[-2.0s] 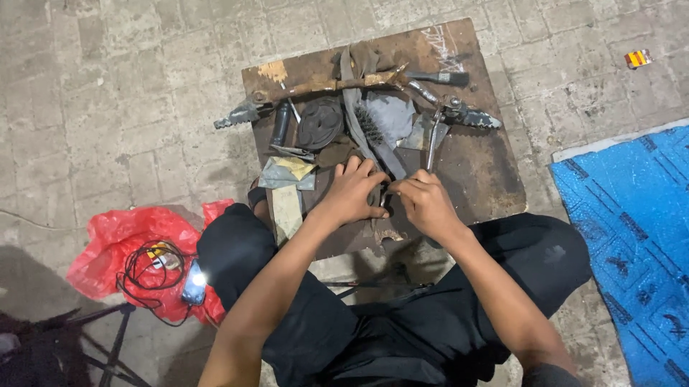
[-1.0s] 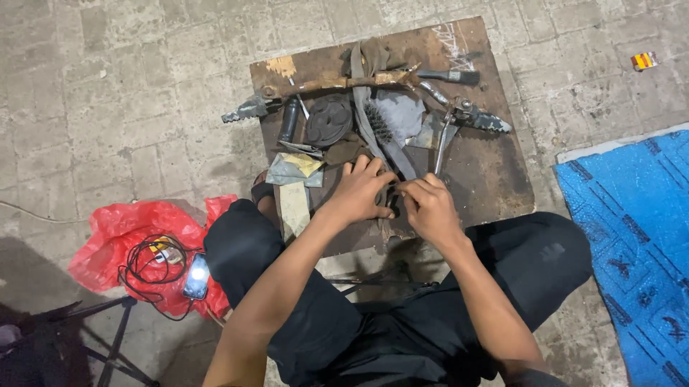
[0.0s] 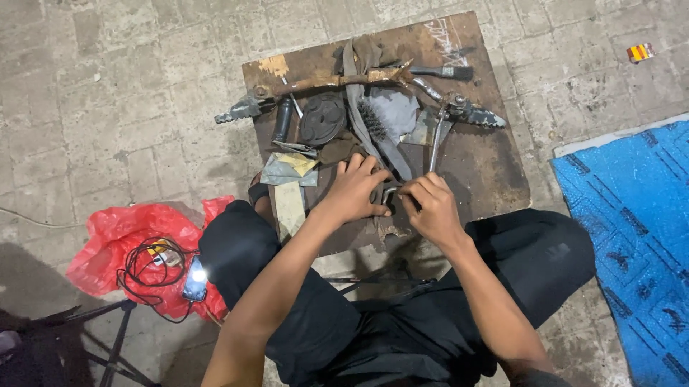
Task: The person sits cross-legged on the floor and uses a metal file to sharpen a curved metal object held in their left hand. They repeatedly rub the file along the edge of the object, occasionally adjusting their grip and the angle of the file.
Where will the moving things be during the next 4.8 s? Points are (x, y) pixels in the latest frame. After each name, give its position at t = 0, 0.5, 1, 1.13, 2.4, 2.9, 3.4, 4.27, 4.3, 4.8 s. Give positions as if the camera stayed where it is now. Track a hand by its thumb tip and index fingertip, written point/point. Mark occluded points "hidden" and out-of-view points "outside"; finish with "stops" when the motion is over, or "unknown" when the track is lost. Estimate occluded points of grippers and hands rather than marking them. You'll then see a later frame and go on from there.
small brown piece of sandpaper: (401, 189) (397, 190) (398, 189) (397, 188) (419, 195) (406, 189) (430, 185) stops
right hand: (405, 193)/(401, 194) (401, 194)/(398, 193) (399, 189)/(398, 190) (398, 189)/(399, 189) (423, 204)/(422, 197) (406, 195)/(411, 192) (435, 180)/(441, 184) (431, 188)/(433, 187) stops

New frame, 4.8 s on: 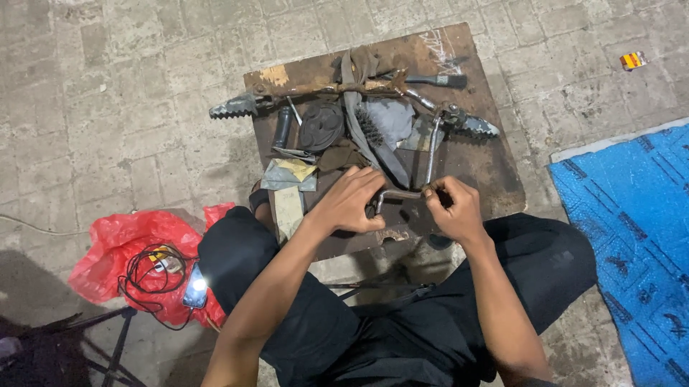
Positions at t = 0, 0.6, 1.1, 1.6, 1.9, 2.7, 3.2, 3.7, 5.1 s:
rusty motorcycle footpeg bar with curved metal lever: (370, 86) (376, 99) (377, 102) (378, 102) (381, 103) (372, 102) (372, 96) stops
small brown piece of sandpaper: (427, 190) (436, 193) (452, 179) (444, 163) (429, 179) (428, 190) (426, 196) (418, 202) (427, 200)
left hand: (377, 220)/(380, 194) (380, 207)/(384, 180) (402, 192)/(404, 166) (413, 176)/(409, 153) (402, 200)/(401, 167) (411, 223)/(409, 188) (413, 229)/(412, 196) (413, 230)/(411, 196) (401, 231)/(402, 205)
right hand: (430, 191)/(432, 194) (443, 188)/(434, 193) (458, 182)/(461, 170) (449, 166)/(446, 161) (433, 185)/(449, 175) (432, 192)/(434, 190) (433, 197)/(433, 193) (419, 203)/(420, 201) (427, 201)/(425, 203)

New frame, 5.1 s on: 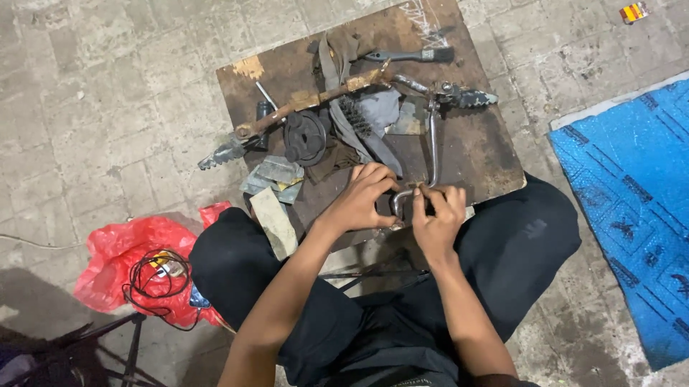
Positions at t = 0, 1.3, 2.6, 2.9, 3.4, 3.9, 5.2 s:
small brown piece of sandpaper: (419, 188) (412, 189) (408, 191) (407, 190) (413, 185) (401, 192) (408, 187)
dark brown rag: (339, 158) (339, 158) (340, 167) (321, 183) stops
left hand: (395, 221)/(394, 195) (330, 143)/(293, 115) (361, 162)/(350, 139) (389, 199)/(389, 173) (391, 207)/(390, 183) stops
right hand: (419, 189)/(417, 192) (415, 191)/(413, 193) (403, 194)/(404, 197) (404, 195)/(405, 197) (415, 192)/(414, 191) (399, 202)/(399, 199) (407, 204)/(405, 191)

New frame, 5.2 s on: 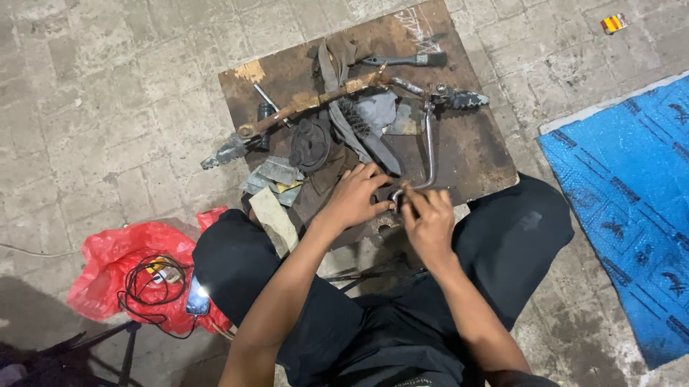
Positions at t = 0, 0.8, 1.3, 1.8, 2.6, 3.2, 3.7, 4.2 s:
right hand: (405, 204)/(403, 191) (401, 208)/(397, 197) (409, 202)/(404, 192) (414, 199)/(407, 191) (419, 196)/(414, 193) (418, 197)/(413, 195) (405, 204)/(400, 205) (413, 200)/(408, 195)

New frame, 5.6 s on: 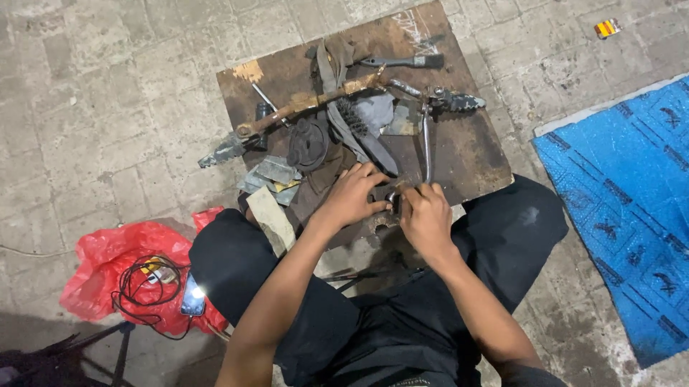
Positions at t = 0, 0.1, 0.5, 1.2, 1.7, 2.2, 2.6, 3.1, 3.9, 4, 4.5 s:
small brown piece of sandpaper: (405, 187) (405, 186) (400, 190) (397, 185) (394, 190) (395, 188) (394, 196) (402, 184) (404, 187) (402, 186) (411, 187)
left hand: (385, 205)/(387, 183) (385, 206)/(387, 183) (384, 206)/(386, 184) (384, 204)/(385, 182) (384, 204)/(385, 182) (385, 205)/(386, 183) (385, 204)/(386, 183) (387, 206)/(388, 183) (383, 173)/(389, 174) (384, 179)/(388, 178) (389, 201)/(394, 182)

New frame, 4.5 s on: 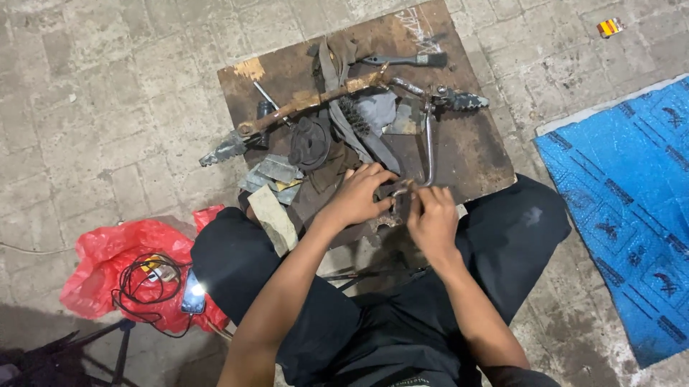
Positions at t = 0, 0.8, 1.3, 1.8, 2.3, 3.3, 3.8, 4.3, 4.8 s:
small brown piece of sandpaper: (412, 187) (401, 194) (409, 186) (401, 194) (404, 190) (399, 197) (405, 190) stops
left hand: (391, 201)/(395, 182) (390, 200)/(394, 181) (385, 188)/(385, 187) (384, 192)/(383, 190) (379, 195)/(381, 187) (377, 198)/(380, 190) stops
right hand: (415, 198)/(410, 198) (406, 203)/(399, 204) (413, 201)/(407, 201) (405, 203)/(401, 203) (406, 201)/(403, 201) (402, 207)/(399, 205) (405, 203)/(402, 202) stops

